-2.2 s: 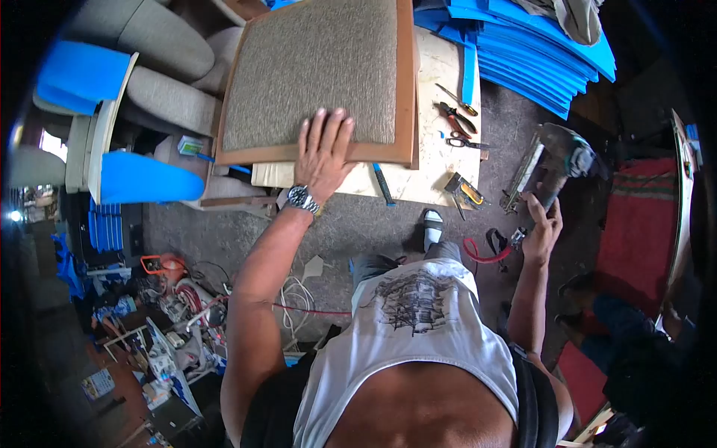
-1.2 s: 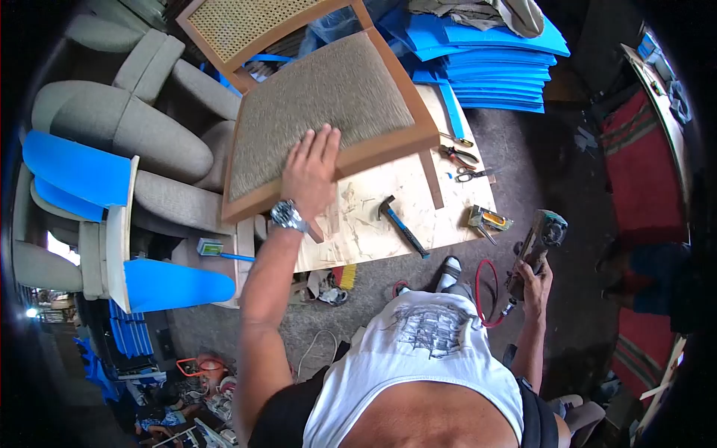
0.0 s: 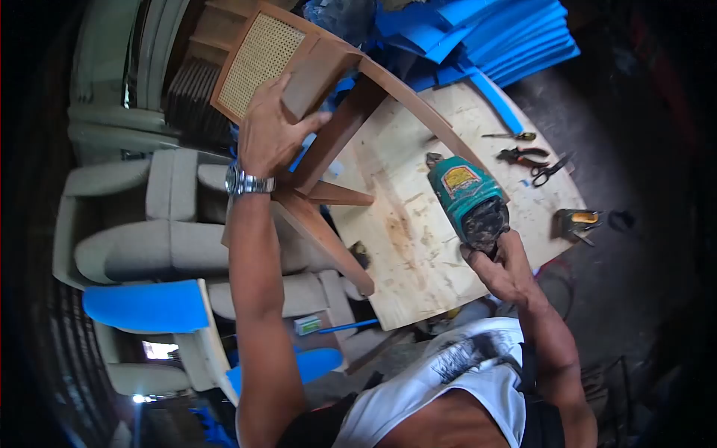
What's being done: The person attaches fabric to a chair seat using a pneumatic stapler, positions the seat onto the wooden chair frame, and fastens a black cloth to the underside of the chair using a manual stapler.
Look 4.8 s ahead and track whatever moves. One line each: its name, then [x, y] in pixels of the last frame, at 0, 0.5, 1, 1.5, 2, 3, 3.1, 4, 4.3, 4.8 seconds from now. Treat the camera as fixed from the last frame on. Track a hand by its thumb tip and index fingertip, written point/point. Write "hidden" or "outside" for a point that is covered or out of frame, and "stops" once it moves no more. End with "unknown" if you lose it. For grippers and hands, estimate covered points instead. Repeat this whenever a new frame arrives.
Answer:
wooden chair with upholstered seat and cane back: [314, 129] [313, 119] [303, 116] [306, 114] [315, 111] [389, 241] stops
teal pneumatic stapler: [468, 204] [419, 154] [410, 152] [419, 197] [479, 236] [623, 338] [633, 336] [624, 298] [616, 303] [558, 273]
left hand: [326, 116]/[291, 73] [310, 77]/[283, 77] [290, 82]/[277, 70] [278, 77]/[268, 69] [304, 113]/[284, 88] [478, 286]/[480, 265] [483, 291]/[483, 269] [503, 277]/[511, 255] [494, 289]/[505, 265] [494, 298]/[496, 278]
right hand: [471, 251]/[464, 230] [411, 190]/[405, 175] [396, 173]/[390, 175] [422, 219]/[411, 199] [472, 269]/[468, 246] [599, 396]/[624, 345] [610, 396]/[632, 343] [613, 363]/[632, 289] [600, 368]/[621, 297] [553, 327]/[578, 269]

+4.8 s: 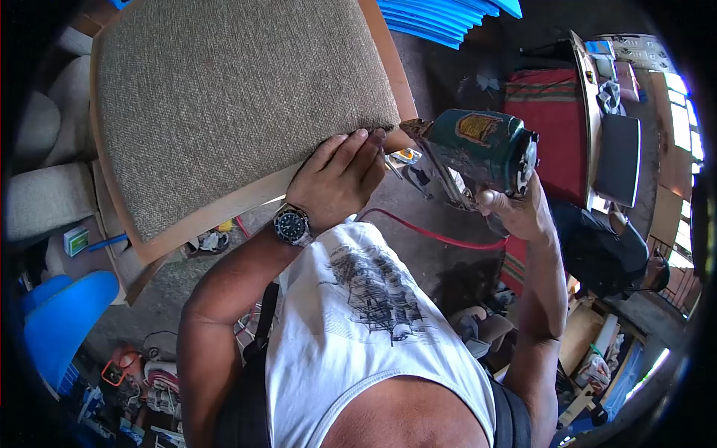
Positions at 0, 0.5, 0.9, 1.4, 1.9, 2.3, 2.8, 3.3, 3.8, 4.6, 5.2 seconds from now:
teal pneumatic stapler: [473, 155] [467, 140] [450, 122] [457, 121] [454, 120] [489, 133] [469, 142] [473, 143] [477, 149] [470, 137] [464, 125]
left hand: [367, 175]/[376, 153] [373, 176]/[378, 155] [368, 161]/[383, 149] [364, 161]/[381, 152] [336, 146]/[336, 130] [367, 171]/[380, 151] [367, 176]/[381, 153] [372, 179]/[384, 155] [375, 175]/[380, 155] [381, 174]/[386, 152] [388, 174]/[393, 155]
right hand: [478, 197]/[479, 161] [467, 179]/[469, 163] [455, 182]/[465, 164] [458, 172]/[466, 177] [453, 182]/[465, 165] [495, 171]/[501, 172] [478, 182]/[482, 169] [481, 185]/[483, 168] [487, 196]/[490, 179] [478, 185]/[488, 174] [464, 170]/[478, 159]

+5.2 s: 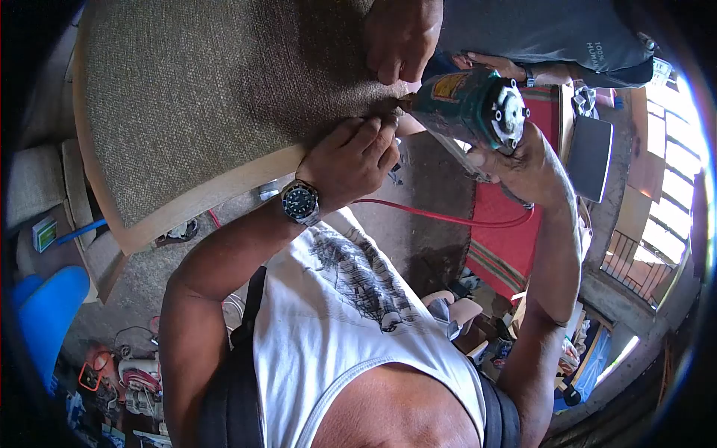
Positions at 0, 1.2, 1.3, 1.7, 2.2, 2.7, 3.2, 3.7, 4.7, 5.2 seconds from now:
wooden chair with upholstered seat and cane back: [224, 81] [224, 81] [224, 81] [224, 81] [224, 81] [215, 41] [178, 81] [190, 69] [192, 71] [171, 78]
teal pneumatic stapler: [467, 115] [465, 111] [478, 116] [488, 215] [432, 214] [410, 230] [346, 279] [342, 277] [276, 329] [272, 326]
left hand: [382, 156]/[389, 138] [382, 156]/[389, 139] [385, 155]/[390, 137] [369, 142]/[368, 95] [398, 170]/[396, 141] [102, 242]/[97, 219] [120, 209]/[121, 197] [119, 190]/[133, 168] [113, 151]/[143, 120] [100, 151]/[140, 112]
right hand: [467, 156]/[475, 147] [470, 156]/[476, 135] [481, 167]/[482, 148] [485, 244]/[492, 228] [426, 230]/[430, 229] [407, 255]/[412, 244] [336, 308]/[356, 300] [335, 309]/[356, 300] [260, 359]/[279, 349] [261, 355]/[276, 341]

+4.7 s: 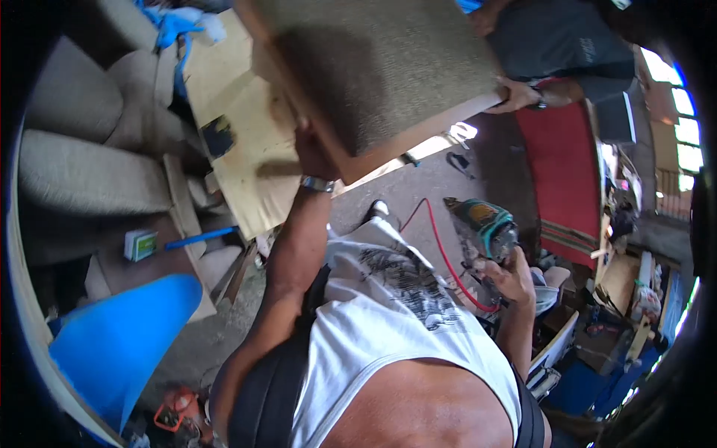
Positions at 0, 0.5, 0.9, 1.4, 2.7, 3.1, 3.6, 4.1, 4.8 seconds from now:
wooden chair with upholstered seat and cane back: [375, 62] [377, 59] [380, 62] [366, 30] stops
teal pneumatic stapler: [483, 232] [478, 233] [487, 232] [481, 189] [420, 137] [419, 116] [515, 146] [571, 131] outside
left hand: [297, 119]/[321, 99] [294, 110]/[328, 88] [325, 123]/[341, 118] [336, 111]/[279, 88] [378, 65]/[362, 34] [376, 64]/[360, 35] [343, 49]/[338, 25] [381, 65]/[352, 29] outside/[246, 11]
right hand: [476, 264]/[482, 257] [473, 263]/[478, 252] [481, 265]/[487, 250] [483, 231]/[490, 194] [429, 175]/[441, 156] [426, 148]/[439, 134] [524, 195]/[529, 161] [582, 158]/[576, 141] [547, 2]/outside

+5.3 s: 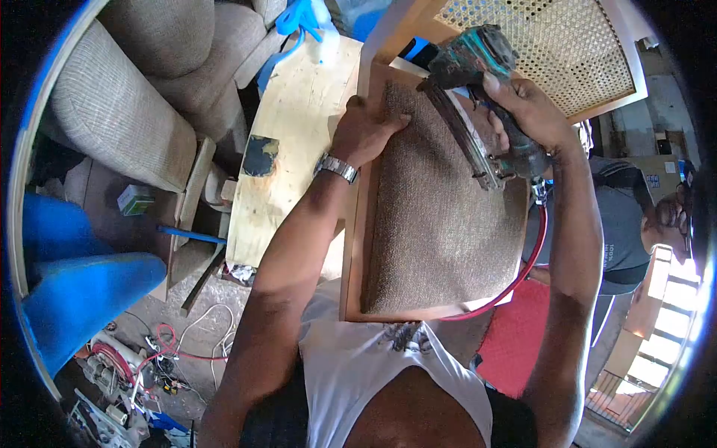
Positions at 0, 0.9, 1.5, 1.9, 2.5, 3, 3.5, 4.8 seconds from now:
teal pneumatic stapler: [476, 90] [451, 88] [449, 91] [450, 96] [507, 116] [580, 279] [566, 278] [563, 166]
left hand: [409, 121]/[358, 102] [400, 120]/[369, 106] [398, 121]/[366, 103] [401, 122]/[371, 107] [412, 120]/[359, 96] [457, 156]/[442, 108] [349, 97]/[330, 75] [522, 136]/[495, 120]
right hand: [482, 82]/[492, 107] [453, 67]/[477, 107] [456, 70]/[469, 93] [450, 74]/[454, 86] [519, 117]/[514, 114] [575, 300]/[581, 294] [564, 297]/[571, 281] [569, 163]/[561, 175]

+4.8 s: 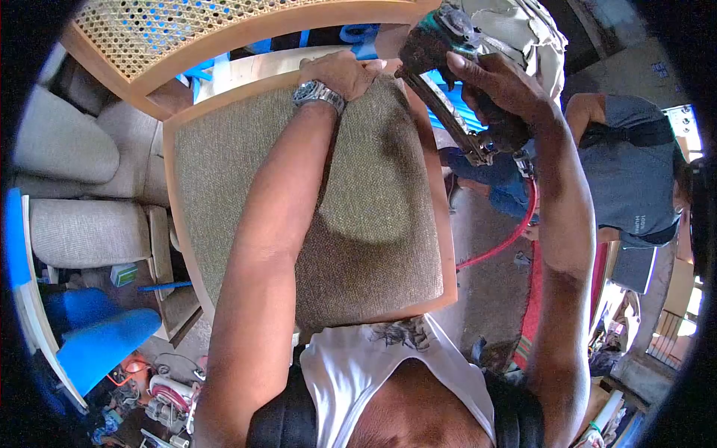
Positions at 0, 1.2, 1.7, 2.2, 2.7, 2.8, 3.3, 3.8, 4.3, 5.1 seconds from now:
teal pneumatic stapler: [454, 73] [514, 127] [470, 301] [509, 277] [515, 213] [502, 204] [481, 188] [460, 172] [578, 224] [267, 232]
left hand: [384, 65]/[351, 66] [376, 48]/[357, 47] [386, 76]/[377, 65] [424, 235]/[422, 208] [431, 240]/[425, 202] [429, 238]/[421, 202] [419, 231]/[415, 206] [387, 203]/[387, 195] [423, 229]/[412, 195] [216, 263]/[212, 245]
right hand: [448, 62]/[468, 89] [528, 131]/[524, 129] [468, 301]/[466, 314] [509, 304]/[503, 303] [518, 263]/[530, 205] [507, 253]/[512, 201] [491, 230]/[490, 186] [476, 212]/[486, 191] [578, 266]/[588, 234] [289, 302]/[288, 223]

